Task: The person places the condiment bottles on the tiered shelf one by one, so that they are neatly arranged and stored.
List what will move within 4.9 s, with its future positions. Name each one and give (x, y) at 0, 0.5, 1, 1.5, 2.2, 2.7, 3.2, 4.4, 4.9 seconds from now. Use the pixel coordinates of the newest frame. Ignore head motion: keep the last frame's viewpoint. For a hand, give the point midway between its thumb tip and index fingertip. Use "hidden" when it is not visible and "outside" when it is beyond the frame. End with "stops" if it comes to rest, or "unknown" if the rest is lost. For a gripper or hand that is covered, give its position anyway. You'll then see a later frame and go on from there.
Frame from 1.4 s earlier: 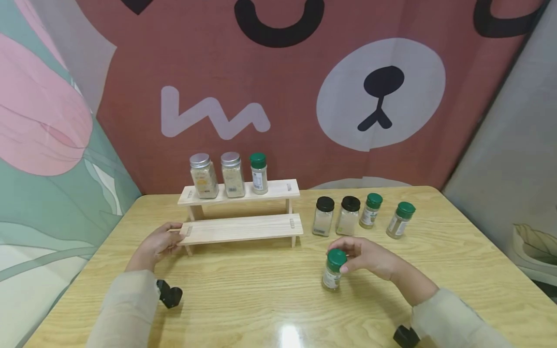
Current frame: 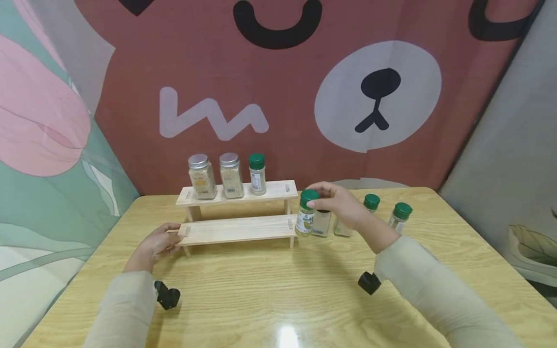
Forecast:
green-capped spice bottle: (306, 213) (296, 191) (286, 179) (285, 173) stops
right hand: (308, 198) (296, 174) (287, 162) (283, 158) (283, 157) (290, 159) (305, 164) (360, 180) (390, 184)

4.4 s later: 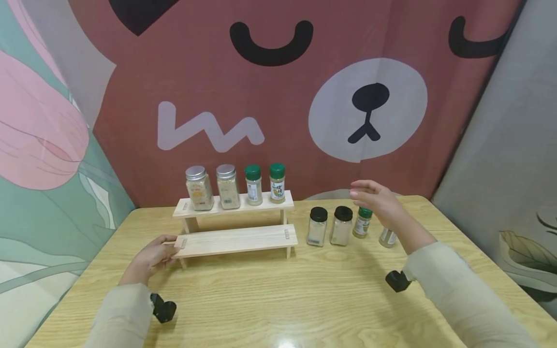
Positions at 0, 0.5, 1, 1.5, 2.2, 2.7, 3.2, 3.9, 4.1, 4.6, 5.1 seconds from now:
green-capped spice bottle: (389, 235) (389, 235) (389, 235) (389, 235) (391, 227) (392, 228) (396, 220) (387, 205) (376, 202) (345, 200) (309, 203)
right hand: (353, 188) (382, 192) (402, 198) (411, 205) (397, 217) (396, 218) (402, 209) (392, 194) (383, 190) (351, 188) (314, 191)

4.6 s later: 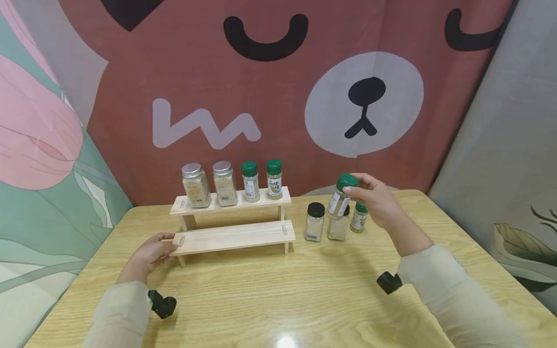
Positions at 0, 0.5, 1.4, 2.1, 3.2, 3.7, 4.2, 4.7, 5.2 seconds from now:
green-capped spice bottle: (341, 196) (306, 200) (254, 211) (216, 219) (196, 227) stops
right hand: (347, 184) (311, 187) (254, 199) (212, 206) (191, 215) (197, 216) (222, 212) (251, 215) (297, 223)

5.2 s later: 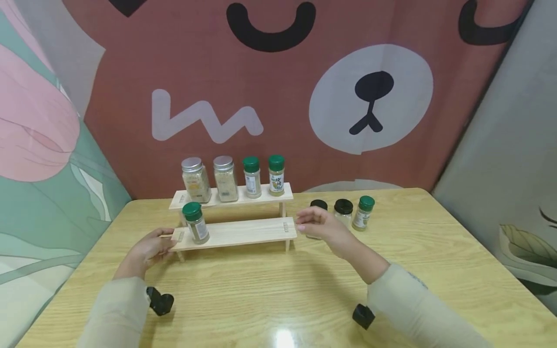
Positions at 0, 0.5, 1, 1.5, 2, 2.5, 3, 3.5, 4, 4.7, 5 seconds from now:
green-capped spice bottle: (363, 214) (363, 214) (363, 214) (363, 214) (365, 213) (365, 212) (371, 210) (377, 205) (350, 207) (300, 215) (281, 220)
right hand: (299, 222) (355, 224) (378, 213) (380, 206) (372, 206) (368, 204) (375, 201) (381, 197) (354, 199) (301, 205) (282, 209)

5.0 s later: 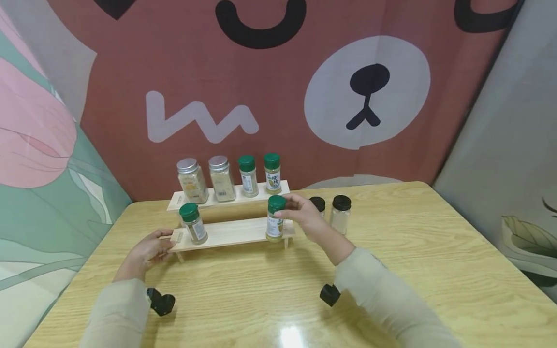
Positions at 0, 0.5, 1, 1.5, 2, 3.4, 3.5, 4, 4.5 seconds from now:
green-capped spice bottle: (276, 218) (250, 221) (233, 219) (225, 218) (220, 218) stops
right hand: (278, 207) (251, 210) (234, 206) (224, 205) (218, 208) (257, 216) (263, 217) (310, 219) (356, 215)

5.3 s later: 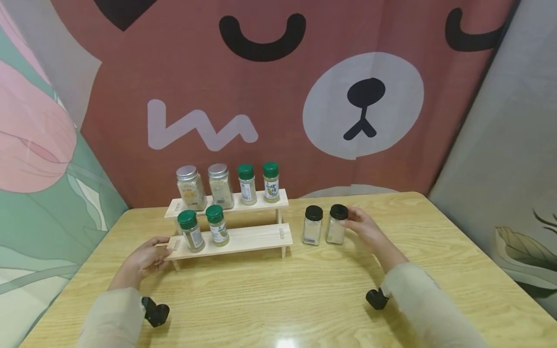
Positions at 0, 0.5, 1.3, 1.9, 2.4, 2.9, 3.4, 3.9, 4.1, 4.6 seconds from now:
black-capped square glass jar: (336, 224) (337, 223) (339, 226) (315, 228) (281, 226) (259, 226) (246, 224) (241, 225) stops
right hand: (344, 215) (338, 216) (342, 215) (319, 218) (283, 216) (260, 216) (247, 212) stops

